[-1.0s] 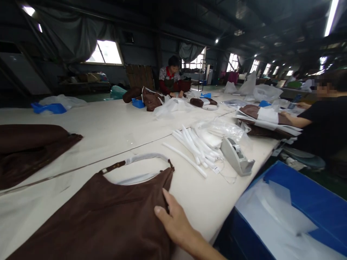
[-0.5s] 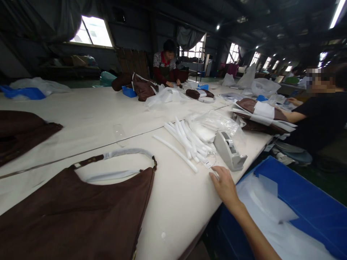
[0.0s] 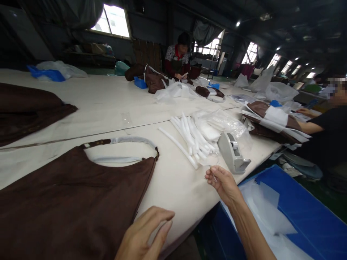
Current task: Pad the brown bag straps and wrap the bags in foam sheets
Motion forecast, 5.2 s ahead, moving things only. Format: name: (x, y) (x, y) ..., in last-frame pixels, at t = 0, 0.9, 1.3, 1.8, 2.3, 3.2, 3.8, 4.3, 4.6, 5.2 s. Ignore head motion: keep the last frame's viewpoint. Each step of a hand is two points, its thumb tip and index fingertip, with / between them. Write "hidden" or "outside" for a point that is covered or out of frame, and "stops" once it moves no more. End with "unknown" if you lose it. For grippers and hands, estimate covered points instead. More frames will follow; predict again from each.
brown shoulder bag: (81, 202) (81, 202) (81, 202) (81, 202) (59, 202) (24, 221) (11, 224) (15, 221) (17, 221) (31, 212)
white hang tag with string: (206, 165) (160, 203) (128, 257) (144, 219) (177, 214) (146, 199) (134, 197) (136, 196) (139, 197) (141, 195)
right hand: (211, 167)/(210, 173) (177, 181)/(173, 180) (167, 212)/(164, 188) (153, 217)/(154, 216) (179, 181)/(176, 189) (156, 159)/(158, 161) (142, 161)/(147, 164) (142, 162)/(149, 166) (146, 163)/(150, 167) (146, 163)/(147, 169)

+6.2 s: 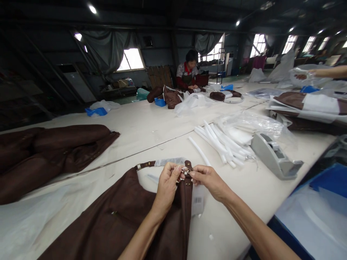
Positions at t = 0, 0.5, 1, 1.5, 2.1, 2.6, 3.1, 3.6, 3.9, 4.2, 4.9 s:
brown shoulder bag: (119, 224) (115, 229) (111, 225) (102, 236) (102, 236) (102, 236) (102, 236) (102, 236) (102, 236) (102, 236) (138, 251)
white hang tag with string: (198, 202) (209, 199) (211, 178) (198, 170) (197, 170) (199, 174) (202, 173) (208, 177) (202, 173) (221, 168) (227, 173)
left hand: (181, 166)/(181, 171) (181, 164)/(180, 169) (184, 164)/(181, 162) (196, 162)/(186, 148) (192, 164)/(198, 144) (193, 167)/(195, 144) (200, 170)/(204, 150) (203, 179)/(213, 159) (198, 169)/(203, 148) (220, 161)/(226, 140) (191, 167)/(194, 168)
right hand: (190, 174)/(193, 179) (199, 197)/(201, 193) (211, 179)/(212, 178) (201, 162)/(204, 171) (198, 168)/(197, 170) (202, 167)/(201, 169) (208, 168)/(208, 172) (213, 172)/(213, 176) (213, 181)/(214, 185) (212, 176)/(211, 170) (221, 182)/(223, 193)

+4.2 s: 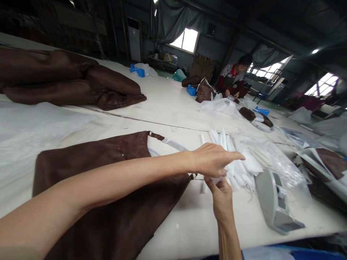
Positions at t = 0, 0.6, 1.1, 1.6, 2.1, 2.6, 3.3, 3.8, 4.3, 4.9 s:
brown shoulder bag: (114, 199) (120, 193) (118, 175) (116, 179) (131, 186) (148, 171) (151, 171) stops
white hang tag with string: (217, 178) (219, 186) (206, 151) stops
small white foam sheet: hidden hidden hidden hidden hidden hidden (248, 156) (248, 156) (249, 160) (213, 206)
left hand: (224, 171)/(240, 157) (190, 161)/(192, 163) (162, 150)/(165, 145) (157, 167)/(158, 159) (170, 162)/(170, 163) (157, 162)/(165, 162) (161, 161)/(167, 160) (164, 160)/(167, 160) (166, 159)/(167, 159) (216, 193)/(211, 185)
right hand: (207, 178)/(208, 173) (211, 188)/(207, 199) (208, 174)/(209, 166) (147, 220)/(149, 227) (168, 240)/(173, 239) (186, 209)/(180, 202) (258, 167)/(251, 164) (250, 159)/(251, 158) (250, 162)/(250, 164) (227, 208)/(226, 212)

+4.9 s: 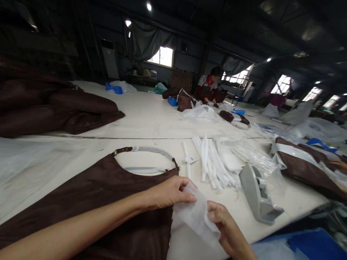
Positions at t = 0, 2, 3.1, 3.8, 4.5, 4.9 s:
brown shoulder bag: (103, 202) (77, 227) (83, 229) (99, 218) (98, 220) (101, 216)
small white foam sheet: (196, 215) (198, 162) (182, 177) (176, 175) (178, 175) (169, 173)
left hand: (197, 200)/(194, 193) (168, 168)/(170, 172) (177, 186)/(174, 165) (178, 178)/(175, 172) (179, 177)/(176, 173) (176, 176)/(173, 174)
right hand: (210, 214)/(211, 218) (199, 159)/(199, 164) (173, 177)/(176, 172) (185, 177)/(182, 177) (187, 178)/(184, 174) (179, 178)/(174, 180)

